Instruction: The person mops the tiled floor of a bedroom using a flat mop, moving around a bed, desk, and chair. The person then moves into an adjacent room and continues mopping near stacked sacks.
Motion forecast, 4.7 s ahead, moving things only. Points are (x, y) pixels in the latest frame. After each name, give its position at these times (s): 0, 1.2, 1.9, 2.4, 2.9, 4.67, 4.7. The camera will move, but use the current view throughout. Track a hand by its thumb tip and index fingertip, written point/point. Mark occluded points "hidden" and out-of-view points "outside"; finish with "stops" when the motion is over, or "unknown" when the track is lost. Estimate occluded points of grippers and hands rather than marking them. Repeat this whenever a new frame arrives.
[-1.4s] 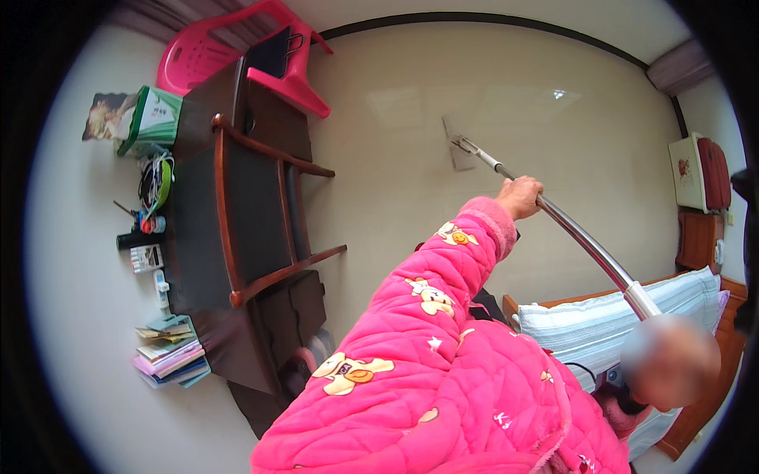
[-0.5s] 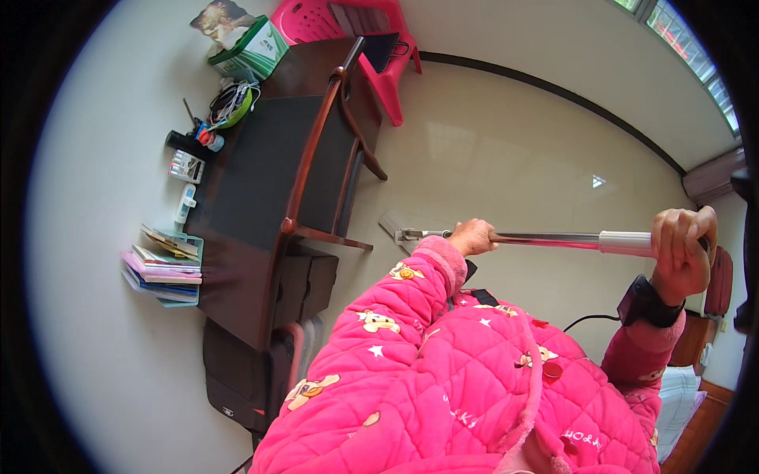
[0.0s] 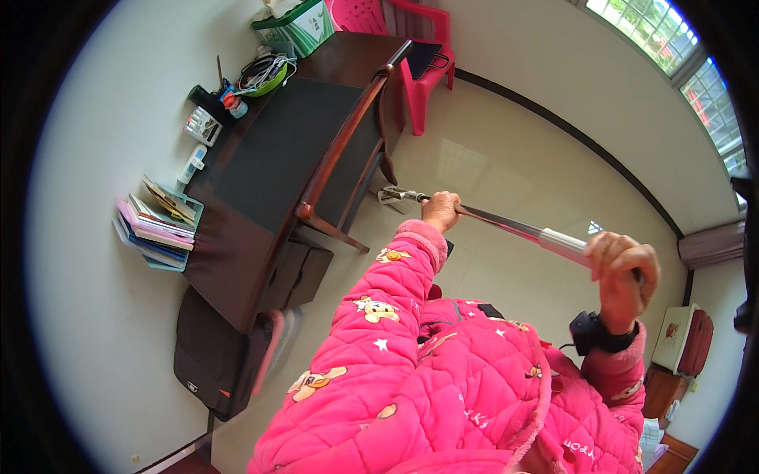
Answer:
flat mop with metal handle: (480, 214) (436, 217) (519, 259) (539, 319) (460, 390) (526, 462) (528, 460)
left hand: (459, 209)/(458, 206) (427, 219)/(421, 217) (500, 260)/(493, 251) (514, 304)/(506, 300) (460, 358)/(456, 354) (518, 431)/(521, 428) (520, 428)/(522, 426)
right hand: (621, 258)/(617, 271) (582, 200)/(587, 208) (670, 285)/(675, 297) (656, 399)/(655, 396) outside outside outside

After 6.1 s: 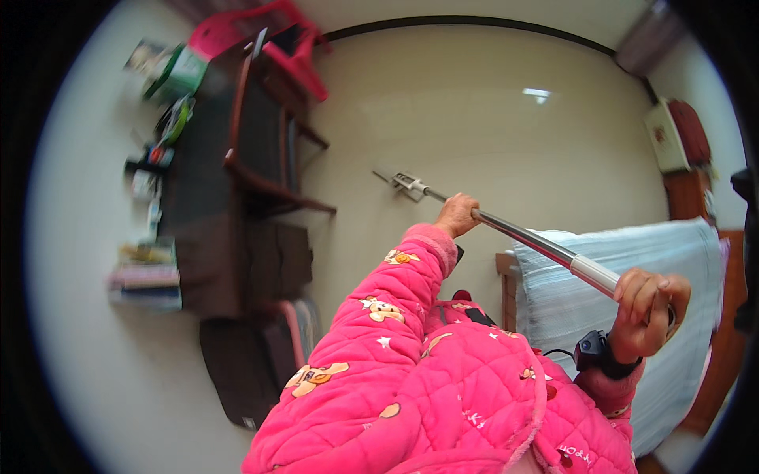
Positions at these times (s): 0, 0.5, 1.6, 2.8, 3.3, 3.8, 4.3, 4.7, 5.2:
flat mop with metal handle: (496, 223) (436, 311) (385, 463) (553, 426) (540, 338) (522, 360) (496, 438) (481, 472) outside
left hand: (478, 216)/(475, 212) (439, 272)/(431, 267) (390, 396)/(386, 397) (534, 354)/(534, 350) (519, 287)/(519, 281) (510, 309)/(507, 301) (478, 366)/(475, 363) (474, 402)/(471, 402) (438, 452)/(433, 452)
right hand: (664, 292)/(663, 286) (566, 436)/(563, 435) outside unknown

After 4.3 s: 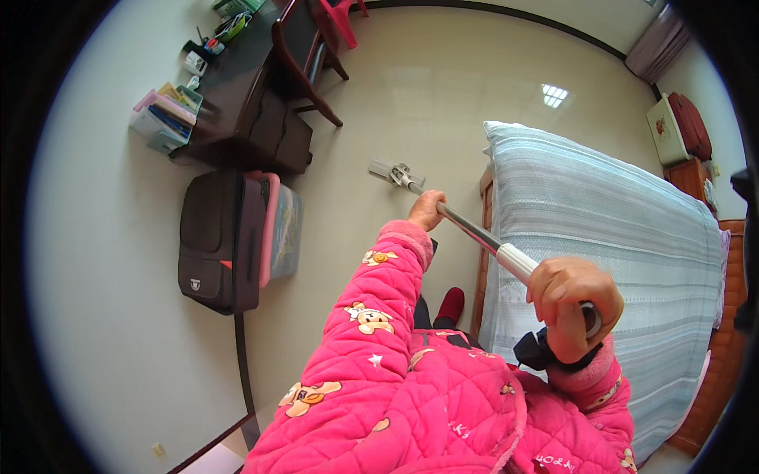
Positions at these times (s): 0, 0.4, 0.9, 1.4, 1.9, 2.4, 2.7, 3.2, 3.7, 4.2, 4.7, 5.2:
flat mop with metal handle: (457, 220) (438, 282) (363, 375) (382, 400) (474, 375) (546, 286) (545, 203) (537, 176) (534, 252) (527, 354) (442, 423) (389, 470)
left hand: (445, 210)/(442, 204) (437, 251)/(434, 247) (388, 319)/(383, 316) (389, 358)/(379, 352) (451, 338)/(443, 331) (511, 248)/(514, 242) (518, 198)/(523, 192) (523, 191)/(525, 184) (516, 242)/(516, 234) (520, 320)/(518, 311) (460, 373)/(459, 368) (412, 413)/(409, 409)
right hand: (560, 289)/(561, 302) (536, 400)/(530, 411) outside outside (608, 450)/(607, 447) (628, 434)/(628, 436) (633, 322)/(636, 328) (646, 243)/(647, 239) (625, 371)/(622, 375) outside outside outside

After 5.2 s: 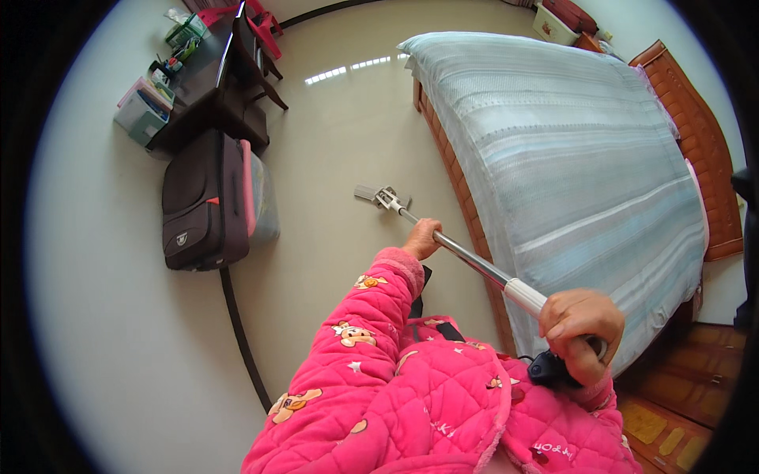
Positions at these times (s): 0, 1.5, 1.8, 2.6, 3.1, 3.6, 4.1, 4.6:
flat mop with metal handle: (451, 245) (305, 431) (307, 440) (332, 394) (348, 333) (359, 375) (351, 425) (336, 441)
left hand: (443, 240)/(437, 235) (337, 382)/(333, 375) (334, 395)/(330, 387) (373, 334)/(369, 331) (379, 290)/(377, 284) (385, 333)/(384, 328) (369, 387)/(372, 386) (356, 411)/(360, 411)
right hand: (562, 337)/(559, 337) outside outside outside (328, 407)/(323, 408) (341, 443)/(336, 444) outside outside

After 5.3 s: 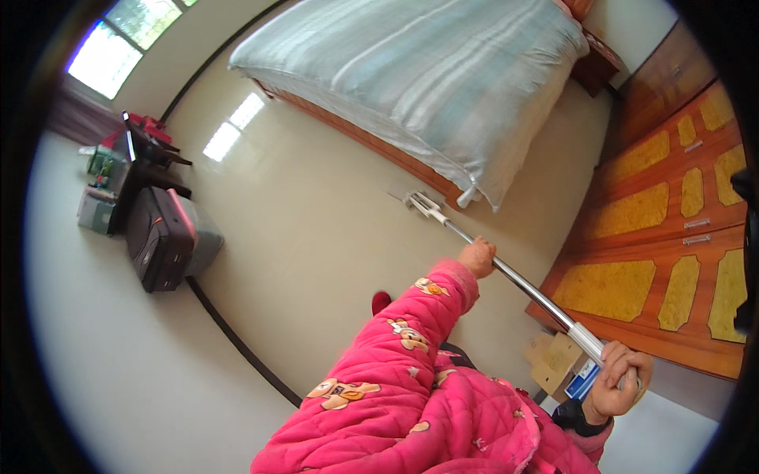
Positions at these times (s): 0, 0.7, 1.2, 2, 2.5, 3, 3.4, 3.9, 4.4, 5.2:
flat mop with metal handle: (508, 271) (389, 328) (284, 358) (304, 278) (365, 203) (324, 168) (225, 128) (178, 127) (179, 165) (161, 226)
left hand: (490, 265)/(489, 257) (404, 305)/(402, 300) (323, 330)/(319, 323) (353, 268)/(350, 262) (389, 229)/(390, 223) (345, 200)/(349, 198) (251, 153)/(254, 151) (214, 146)/(214, 144) (220, 192)/(216, 188) (214, 242)/(211, 244)
right hand: (628, 365)/(628, 361) outside outside outside (585, 210)/(558, 231) (431, 93)/(425, 101) (203, 88)/(205, 88) (146, 87)/(142, 86) (140, 112)/(135, 110) (113, 130)/(107, 130)

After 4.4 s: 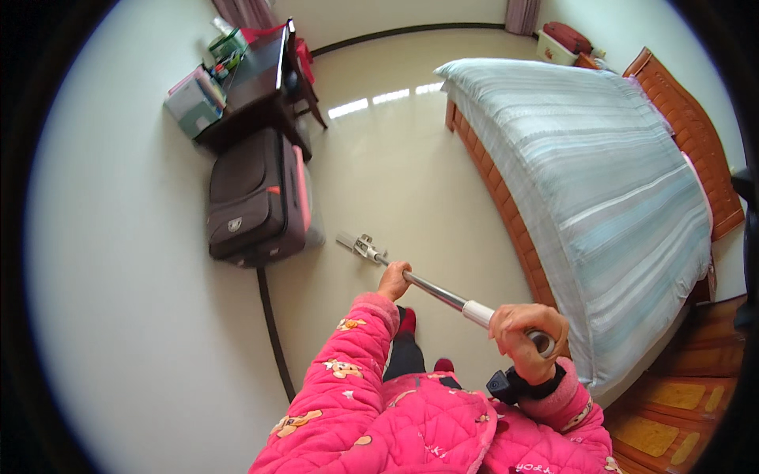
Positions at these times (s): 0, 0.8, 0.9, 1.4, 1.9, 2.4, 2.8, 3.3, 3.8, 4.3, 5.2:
flat mop with metal handle: (422, 284) (385, 372) (378, 384) (405, 356) (453, 193) (412, 84) (408, 49) (450, 18) (466, 18) (464, 21) (431, 18)
left hand: (411, 279)/(409, 271) (393, 349)/(387, 346) (386, 362)/(376, 359) (407, 341)/(401, 334) (432, 221)/(431, 216) (412, 134)/(410, 131) (412, 94)/(410, 91) (450, 55)/(452, 51) (475, 51)/(477, 50) (473, 51)/(474, 51) (436, 50)/(433, 49)
right hand: (508, 331)/(510, 329) (506, 424)/(500, 425) (498, 416)/(491, 419) (575, 428)/(577, 436) (633, 176)/(636, 176) (485, 4)/(486, 7) outside outside outside outside outside

